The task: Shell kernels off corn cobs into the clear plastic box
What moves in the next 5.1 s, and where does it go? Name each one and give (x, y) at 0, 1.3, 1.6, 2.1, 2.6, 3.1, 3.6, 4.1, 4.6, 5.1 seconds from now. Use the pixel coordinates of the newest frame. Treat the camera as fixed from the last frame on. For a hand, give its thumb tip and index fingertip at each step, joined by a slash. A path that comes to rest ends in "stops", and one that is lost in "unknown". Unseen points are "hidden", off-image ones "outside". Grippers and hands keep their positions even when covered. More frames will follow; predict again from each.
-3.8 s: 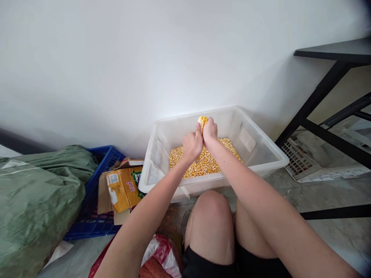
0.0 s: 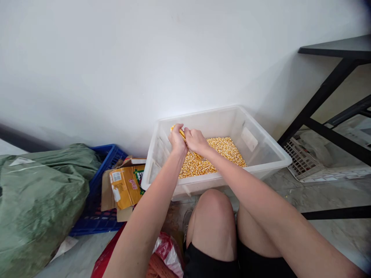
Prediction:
small red-handled screwdriver: hidden (220, 158) (219, 158) (217, 132) (195, 132) (197, 132) (197, 133) (198, 135) (198, 136) (198, 138)
left hand: (181, 124)/(180, 130) (180, 121)/(182, 129) (182, 122)/(183, 130) (176, 119)/(182, 129) (169, 119)/(180, 128) (182, 118)/(187, 129) (177, 120)/(180, 131) (177, 117)/(183, 128) (174, 117)/(180, 131) (172, 116)/(178, 128)
right hand: (185, 127)/(184, 139) (212, 148)/(216, 148) (218, 158)/(220, 158) (217, 134)/(219, 136) (196, 133)/(192, 135) (200, 132)/(205, 139) (194, 142)/(192, 142) (199, 137)/(201, 143) (196, 144)/(192, 141) (199, 140)/(200, 146)

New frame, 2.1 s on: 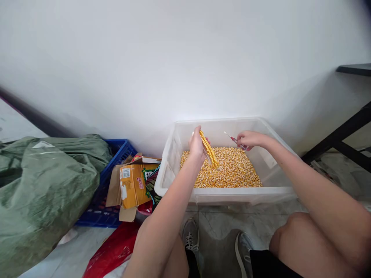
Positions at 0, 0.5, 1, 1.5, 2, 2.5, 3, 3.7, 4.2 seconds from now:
yellow corn cob: (207, 148) (207, 147) (211, 148) (204, 142) (208, 147) (205, 142) (205, 145) (205, 145) (200, 142)
small red-handled screwdriver: (236, 141) (221, 140) (224, 140) (225, 141) (226, 143) (225, 145) (224, 147) (226, 147) (222, 150)
left hand: (198, 124)/(202, 134) (192, 123)/(201, 132) (207, 123)/(209, 135) (200, 125)/(202, 136) (201, 121)/(205, 134) (198, 121)/(202, 136) (196, 120)/(200, 133) (197, 122)/(199, 132) (188, 121)/(191, 132)
right hand: (235, 144)/(237, 146) (220, 141)/(213, 142) (226, 141)/(229, 148) (219, 151)/(214, 149) (225, 146)/(224, 152) (220, 153)/(214, 148) (224, 148)/(223, 155) (227, 150)/(224, 154) (221, 153)/(219, 160)

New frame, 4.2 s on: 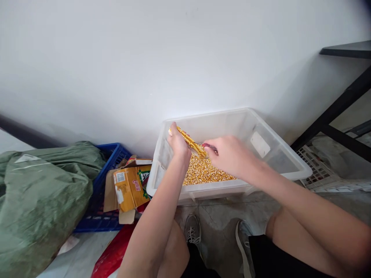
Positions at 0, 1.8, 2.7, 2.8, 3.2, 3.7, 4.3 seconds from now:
yellow corn cob: (188, 141) (187, 133) (195, 134) (193, 132) (191, 134) (192, 134) (183, 134)
small red-handled screwdriver: (208, 147) (213, 130) (210, 144) (204, 146) (216, 142) (210, 151) (213, 146)
left hand: (174, 120)/(178, 131) (180, 117)/(188, 121) (193, 117)/(194, 121) (189, 117)/(191, 121) (183, 116)/(189, 123) (187, 118)/(190, 120) (171, 121)/(178, 123)
right hand: (208, 150)/(207, 156) (216, 130)/(213, 132) (212, 148)/(212, 156) (210, 149)/(209, 155) (214, 144)/(209, 146) (213, 153)/(215, 162) (213, 149)/(212, 155)

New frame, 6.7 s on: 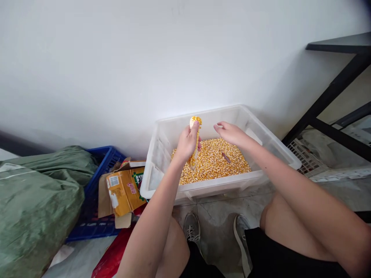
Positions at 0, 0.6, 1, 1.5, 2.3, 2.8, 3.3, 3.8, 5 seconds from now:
yellow corn cob: (195, 141) (202, 151) (202, 149) (203, 150) (208, 136) (206, 143) (211, 134) (210, 139) (213, 133)
left hand: (201, 121)/(201, 131) (210, 124)/(209, 141) (206, 124)/(204, 142) (203, 121)/(204, 139) (209, 126)/(207, 141) (206, 127)/(205, 144) (209, 130)/(206, 148) (206, 128)/(206, 145) (199, 126)/(205, 142)
right hand: (214, 126)/(215, 127) (203, 125)/(204, 129) (202, 126)/(203, 130) (202, 123)/(206, 127) (205, 112)/(207, 120) (203, 122)/(209, 123) (210, 117)/(214, 119) (211, 116)/(214, 120) (219, 112)/(222, 116)

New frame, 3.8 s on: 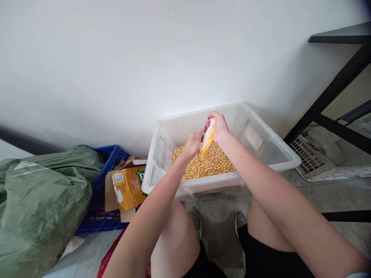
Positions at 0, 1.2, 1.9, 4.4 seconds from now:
yellow corn cob: (208, 137) (211, 132) (211, 133) (201, 143)
left hand: (204, 127)/(204, 143) (197, 125)/(203, 141) (199, 128)/(201, 139) (193, 127)/(201, 135)
right hand: (209, 114)/(212, 118) (216, 110)/(220, 114) (218, 112)/(220, 115) (202, 119)/(205, 123)

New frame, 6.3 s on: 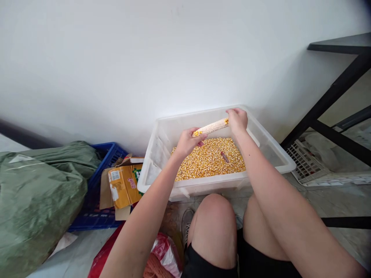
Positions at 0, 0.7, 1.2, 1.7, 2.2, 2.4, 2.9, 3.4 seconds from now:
yellow corn cob: (211, 127) (212, 143) (209, 144) stops
left hand: (209, 135)/(206, 134) (209, 146)/(206, 145) (208, 146)/(206, 146) (206, 147)/(205, 145) (207, 148)/(206, 146) (209, 149)/(208, 145) (206, 146)/(205, 142) (206, 138)/(202, 139)

